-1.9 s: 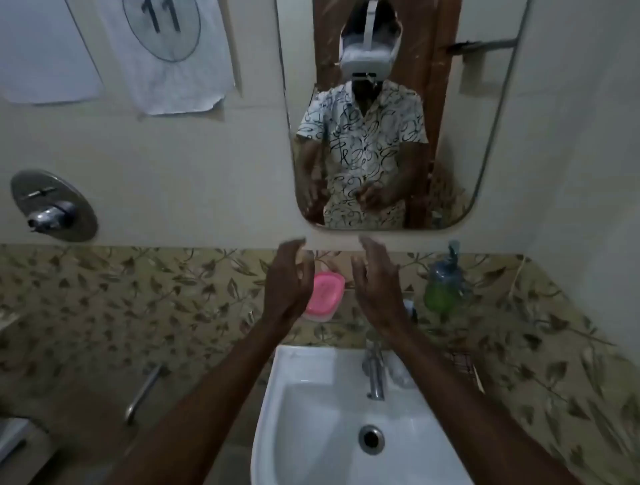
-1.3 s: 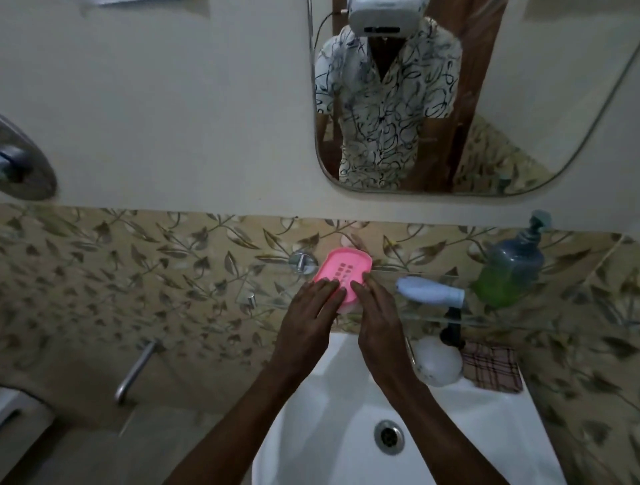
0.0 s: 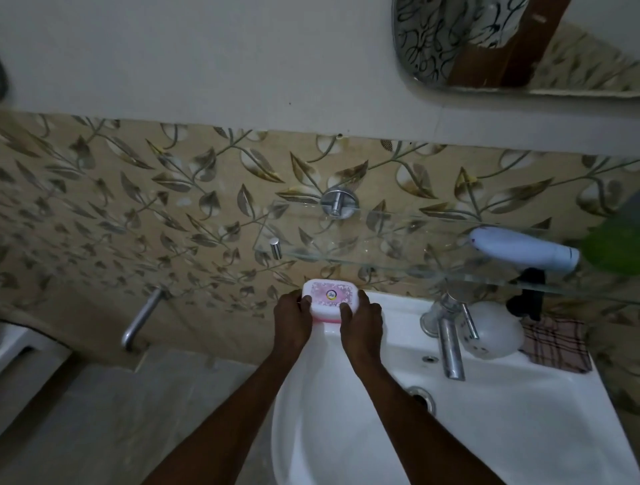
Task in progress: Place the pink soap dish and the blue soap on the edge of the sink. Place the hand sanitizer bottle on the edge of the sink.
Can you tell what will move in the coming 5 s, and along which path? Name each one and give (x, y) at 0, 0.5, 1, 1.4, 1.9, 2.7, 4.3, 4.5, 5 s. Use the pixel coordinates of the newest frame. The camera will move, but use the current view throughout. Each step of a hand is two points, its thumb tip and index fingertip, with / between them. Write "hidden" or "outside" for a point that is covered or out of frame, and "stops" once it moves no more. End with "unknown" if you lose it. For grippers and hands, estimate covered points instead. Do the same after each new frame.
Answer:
light blue soap bottle: (524, 250) (524, 250) (488, 244) (463, 293) (378, 316) (368, 325) (373, 299) stops
blue-green pump bottle: (615, 243) (615, 243) (615, 243) (615, 243) (615, 243) (615, 243) (615, 243) (615, 243) outside
left hand: (305, 296)/(308, 299) (337, 312)/(339, 302) (465, 274)/(481, 248) (462, 274)/(464, 241) (372, 303)/(369, 284) (354, 306)/(350, 288) (378, 315)/(389, 301) (479, 308)/(493, 291) (574, 265)/(582, 224)
right hand: (346, 303)/(362, 291) (372, 313)/(383, 297) (508, 259)/(514, 222) (500, 294)/(489, 254) (389, 332)/(401, 299) (390, 353)/(389, 331) (417, 318)/(427, 299) (572, 289)/(593, 276) (602, 242)/outside

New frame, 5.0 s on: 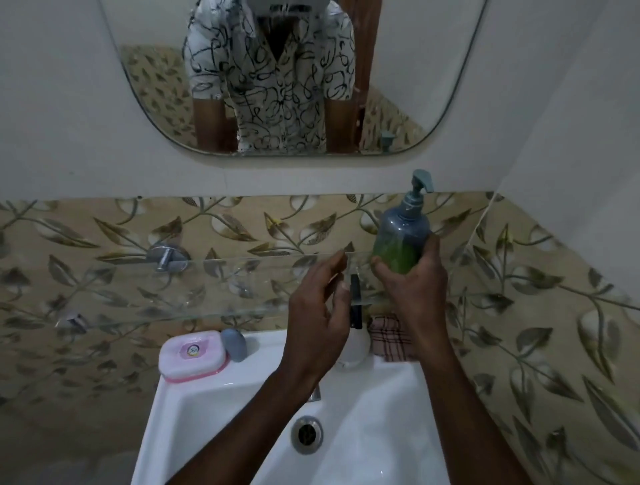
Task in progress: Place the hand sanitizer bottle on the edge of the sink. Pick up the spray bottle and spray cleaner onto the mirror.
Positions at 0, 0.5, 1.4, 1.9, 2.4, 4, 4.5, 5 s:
blue-green pump bottle: (402, 236) (280, 330) (264, 337) stops
white spray bottle with black trigger: (355, 343) (355, 343) (355, 343) (355, 343) (355, 343) (411, 439) hidden hidden
left hand: (342, 282)/(343, 249) (271, 362)/(251, 326) (243, 346)/(251, 311) (237, 347)/(249, 314) (299, 350)/(310, 335) (390, 335)/(388, 334) unknown
right hand: (370, 259)/(406, 227) (252, 368)/(293, 310) (247, 375)/(276, 345) (239, 367)/(274, 336) (319, 368)/(321, 353) (408, 383)/(413, 370) unknown

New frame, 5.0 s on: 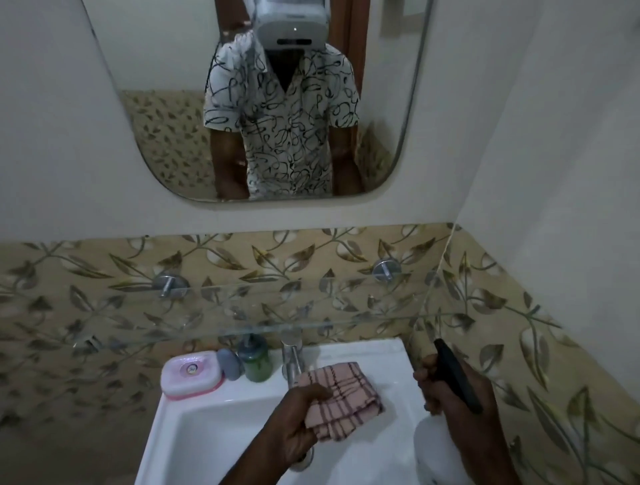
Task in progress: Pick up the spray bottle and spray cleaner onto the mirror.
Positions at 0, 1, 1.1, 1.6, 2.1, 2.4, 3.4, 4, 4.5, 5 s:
white spray bottle with black trigger: hidden (436, 454) (424, 467) (322, 455) (240, 467) (257, 441) (357, 337) (151, 191) (198, 139) (405, 101)
pink plaid cloth: hidden (228, 433) (222, 428) (191, 436) (147, 425) (133, 394) (69, 188) (11, 121) outside outside

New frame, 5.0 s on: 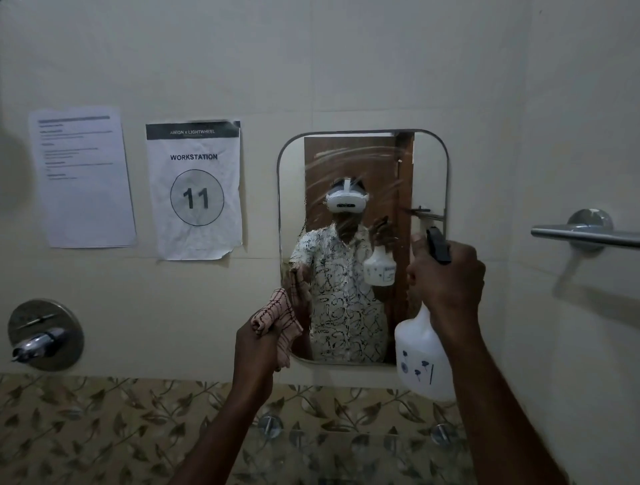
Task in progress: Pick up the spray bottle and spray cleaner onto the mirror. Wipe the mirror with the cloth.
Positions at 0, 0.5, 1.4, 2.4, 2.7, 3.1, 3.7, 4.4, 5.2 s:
white spray bottle with black trigger: (425, 355) (365, 293) outside outside outside outside hidden hidden hidden
pink plaid cloth: (279, 324) (280, 316) (303, 368) (310, 448) (332, 451) (365, 449) (450, 286) (435, 162) (348, 168)
left hand: (282, 319)/(289, 301) (287, 311)/(292, 294) (306, 370)/(309, 346) (310, 450)/(313, 420) (328, 445)/(332, 420) (364, 447)/(365, 429) (279, 341)/(276, 335) (296, 345)/(284, 344) (297, 341)/(283, 343)
right hand: (418, 229)/(414, 258) (335, 181)/(335, 197) (428, 447)/(434, 459) outside outside (362, 476)/(359, 468) (443, 279)/(441, 284) (412, 157)/(443, 142) (310, 193)/(328, 153)

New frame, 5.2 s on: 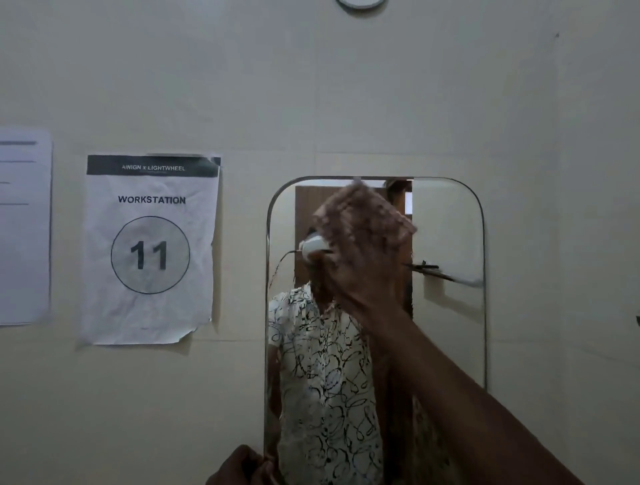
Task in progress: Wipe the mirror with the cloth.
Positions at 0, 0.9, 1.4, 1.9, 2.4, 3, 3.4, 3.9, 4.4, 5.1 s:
pink plaid cloth: (363, 222) (393, 253) (295, 294) (461, 345) (319, 379) (304, 420) (311, 452) (455, 449) (351, 457) outside
left hand: (285, 467)/(265, 480) (276, 476)/(264, 479) (274, 470)/(260, 477) (273, 470)/(262, 478) (273, 470)/(265, 478) (255, 467)/(263, 474) (246, 422)/(248, 431) (260, 424)/(256, 430) stops
right hand: (312, 252)/(336, 201) (365, 257)/(389, 223) (272, 300)/(279, 264) (450, 337)/(480, 318) (297, 403)/(292, 366) (275, 443)/(286, 403) (286, 480)/(284, 442) (432, 453)/(455, 424) (320, 484)/(316, 448) outside

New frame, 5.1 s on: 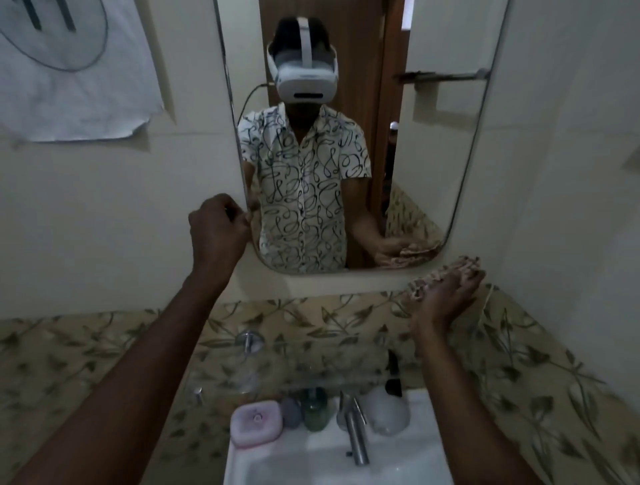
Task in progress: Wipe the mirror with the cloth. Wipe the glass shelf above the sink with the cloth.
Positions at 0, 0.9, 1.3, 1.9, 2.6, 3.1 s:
pink plaid cloth: (444, 279) (310, 355) (453, 350) (244, 363) (313, 354) (465, 338)
left hand: (243, 214)/(239, 219) (196, 388)/(188, 377) (200, 394)/(198, 392) (194, 397)/(194, 393) (195, 398)/(196, 388) (204, 387)/(206, 382)
right hand: (455, 274)/(479, 272) (274, 362)/(296, 337) (444, 356)/(443, 338) (228, 378)/(223, 358) (291, 366)/(291, 344) (458, 331)/(463, 338)

